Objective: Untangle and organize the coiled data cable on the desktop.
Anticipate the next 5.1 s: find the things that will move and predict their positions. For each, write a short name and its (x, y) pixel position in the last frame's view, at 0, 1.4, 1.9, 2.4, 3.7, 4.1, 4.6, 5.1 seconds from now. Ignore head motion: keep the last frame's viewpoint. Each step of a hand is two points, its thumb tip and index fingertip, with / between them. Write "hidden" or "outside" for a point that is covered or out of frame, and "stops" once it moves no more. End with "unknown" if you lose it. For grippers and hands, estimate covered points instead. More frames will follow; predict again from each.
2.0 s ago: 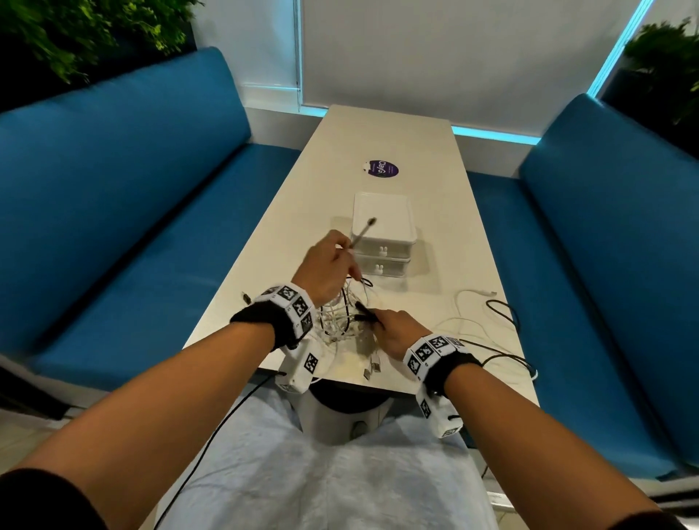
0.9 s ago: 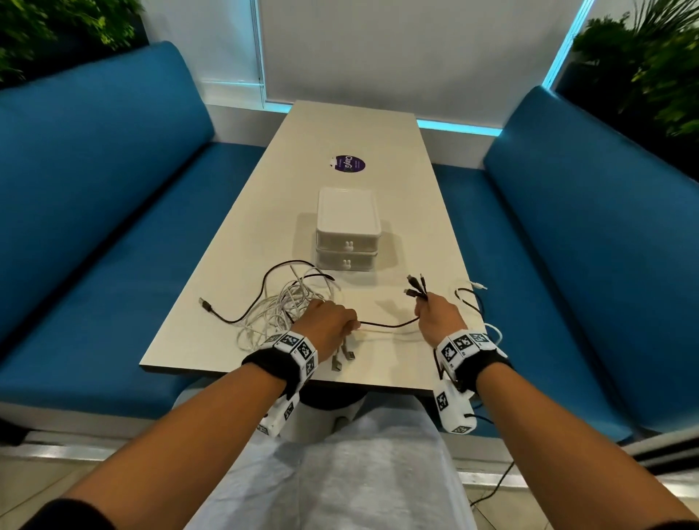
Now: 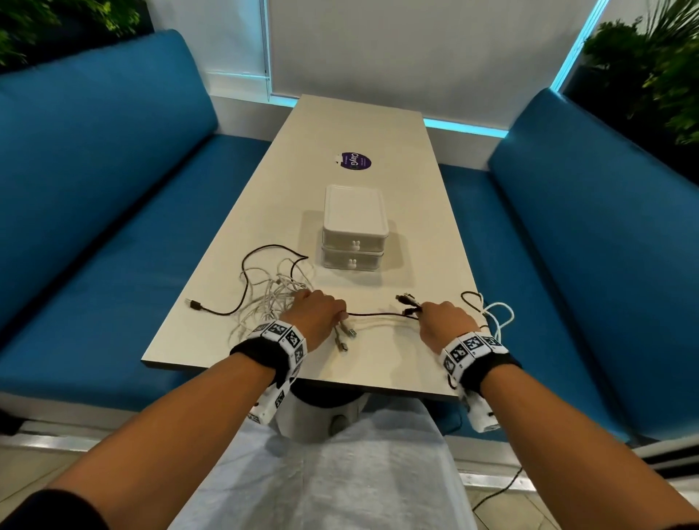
bunch of black data cables: (412, 308) (379, 302) (392, 309) (411, 301) (371, 303) (371, 307) (420, 299) (360, 303)
tangled white data cables: (273, 304) (273, 304) (289, 300) (283, 301) (273, 308) (283, 307) (279, 302) (273, 302)
left hand: (332, 310)/(337, 321) (362, 306)/(357, 313) (359, 307)/(356, 310) (359, 305)/(356, 314) (349, 305)/(348, 311) (357, 306)/(350, 314) (344, 300)/(342, 309) (352, 308)/(352, 306)
right hand: (423, 314)/(428, 318) (382, 306)/(383, 308) (400, 313)/(404, 314) (423, 309)/(422, 301) (375, 313)/(375, 309) (378, 317)/(375, 324) (430, 307)/(428, 304) (369, 313)/(365, 315)

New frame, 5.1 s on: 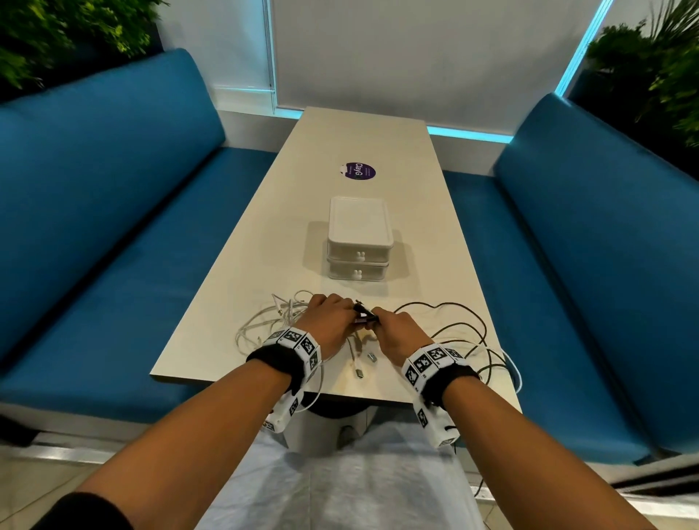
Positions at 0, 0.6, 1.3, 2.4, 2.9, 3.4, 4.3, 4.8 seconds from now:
bunch of black data cables: (366, 315) (398, 317) (426, 309) (346, 319) (363, 298) (408, 294) (397, 287) (424, 290)
tangled white data cables: (275, 322) (278, 320) (286, 324) (288, 328) (306, 327) (282, 324) stops
left hand: (358, 319)/(358, 317) (359, 314)/(355, 313) (349, 299)/(352, 293) (248, 283)/(243, 295) (313, 240)/(319, 232) (364, 292)/(375, 282) (368, 295)/(360, 308) (373, 306)/(375, 313)
right hand: (375, 324)/(371, 327) (413, 324)/(410, 322) (438, 323)/(435, 311) (349, 325)/(343, 328) (364, 309)/(355, 312) (405, 304)/(389, 312) (384, 297)/(383, 294) (420, 299)/(418, 301)

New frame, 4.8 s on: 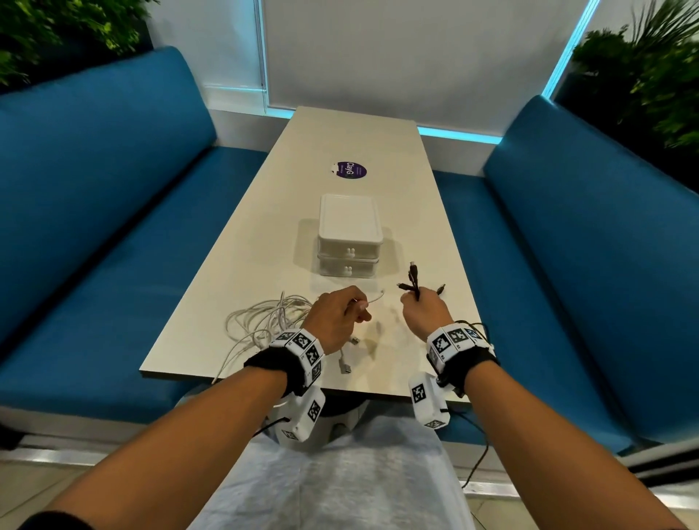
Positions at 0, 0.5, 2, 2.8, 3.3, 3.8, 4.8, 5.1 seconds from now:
bunch of black data cables: (413, 285) (394, 284) (383, 264) (397, 297) (360, 311) (406, 307) (406, 296) (409, 297)
tangled white data cables: (271, 322) (278, 325) (270, 318) (275, 312) (271, 313) (277, 305) (276, 301) (284, 303)
left hand: (362, 301)/(365, 308) (371, 318)/(375, 324) (351, 332)/(346, 342) (350, 326)/(345, 335) (349, 326)/(343, 328) (341, 311)/(337, 315) (325, 309)/(329, 312) (348, 314)/(344, 317)
right hand: (409, 294)/(407, 296) (386, 288)/(378, 310) (375, 271)/(367, 287) (399, 311)/(403, 316) (360, 327)/(363, 330) (422, 322)/(419, 314) (415, 306)/(414, 307) (419, 309)/(418, 303)

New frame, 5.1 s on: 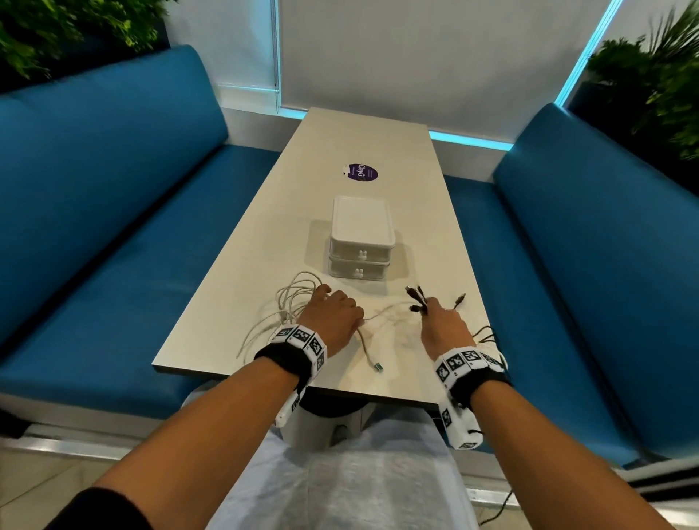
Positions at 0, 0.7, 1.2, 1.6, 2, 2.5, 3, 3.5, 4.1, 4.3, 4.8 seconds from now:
bunch of black data cables: (419, 302) (382, 310) (414, 306) (428, 313) (406, 306) (381, 317) (440, 311) (384, 310) (408, 308) (382, 310) (395, 306)
left hand: (359, 317)/(354, 319) (355, 313)/(350, 320) (343, 325)/(346, 315) (351, 325)/(354, 321) (365, 320)/(351, 326) (359, 322)/(355, 323) (349, 318)/(348, 323) (353, 321)/(356, 322) (345, 316)/(347, 324) (352, 318)/(354, 321) (343, 327)/(355, 317)
right hand: (429, 313)/(428, 307) (389, 317)/(386, 322) (425, 316)/(422, 318) (441, 323)/(439, 324) (412, 314)/(412, 313) (384, 326)/(382, 328) (448, 321)/(445, 322) (385, 320)/(378, 312) (413, 316)/(414, 318) (385, 319)/(380, 316) (395, 318)/(394, 323)

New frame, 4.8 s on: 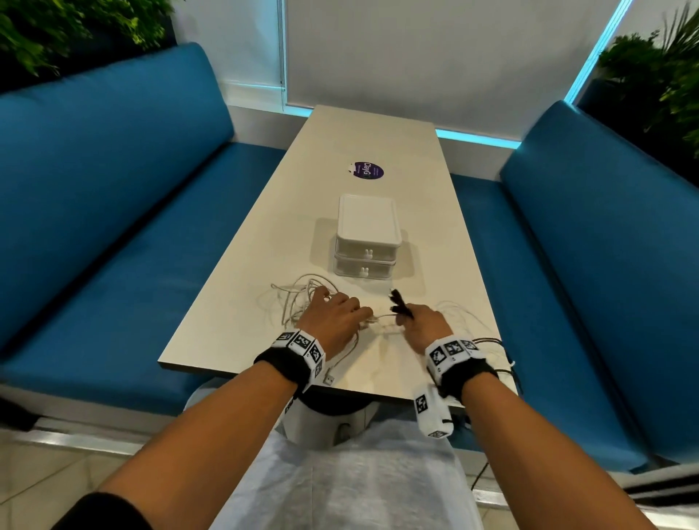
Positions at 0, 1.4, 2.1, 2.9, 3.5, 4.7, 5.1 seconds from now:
bunch of black data cables: (401, 306) (429, 287) (438, 299) (401, 315) (399, 316) (384, 277) (394, 285)
tangled white data cables: (303, 299) (314, 297) (295, 294) (287, 307) (313, 324) (343, 325) (349, 308)
left hand: (348, 326)/(361, 316) (368, 326)/(371, 324) (331, 304)/(357, 296) (317, 320)/(332, 311) (288, 288)/(296, 285) (350, 303)/(363, 296) (349, 301)/(340, 279)
right hand: (401, 317)/(400, 322) (434, 300)/(435, 301) (447, 309)/(444, 309) (407, 325)/(406, 330) (403, 326)/(407, 332) (370, 290)/(361, 299) (382, 295)/(379, 290)

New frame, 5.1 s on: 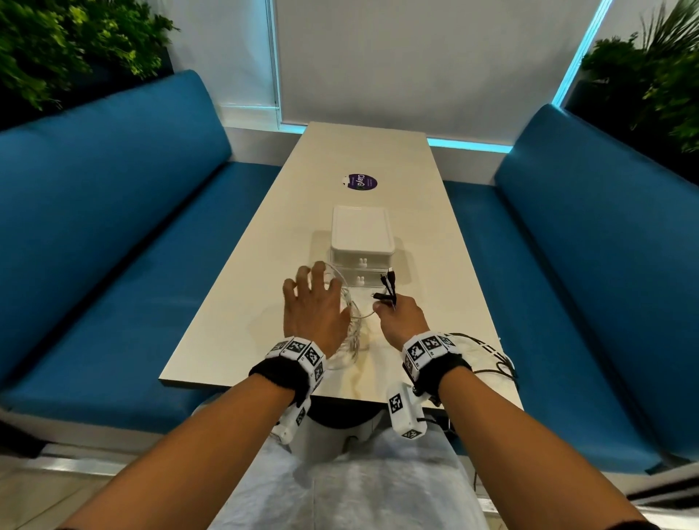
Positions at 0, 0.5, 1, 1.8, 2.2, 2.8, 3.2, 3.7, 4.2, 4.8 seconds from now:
bunch of black data cables: (389, 292) (403, 287) (427, 290) (397, 317) (407, 300) (365, 325) (424, 319) (399, 296) (372, 321) (447, 310)
tangled white data cables: (345, 317) (323, 298) (329, 296) (316, 303) (301, 305) (302, 307) (302, 311) (298, 311) (302, 311) (301, 320)
left hand: (345, 309)/(335, 289) (366, 316)/(366, 317) (355, 328)/(356, 328) (353, 328)/(344, 335) (352, 323)/(343, 329) (350, 328)/(343, 332) (346, 321)/(347, 326) (341, 327)/(346, 328) (354, 326)/(350, 331) (336, 319)/(331, 326)
right hand: (378, 302)/(375, 297) (387, 293)/(380, 300) (424, 302)/(416, 305) (404, 324)/(406, 323) (410, 311)/(412, 307) (373, 334)/(376, 331) (447, 329)/(440, 320) (408, 309)/(412, 283) (378, 331)/(375, 334) (453, 320)/(451, 323)

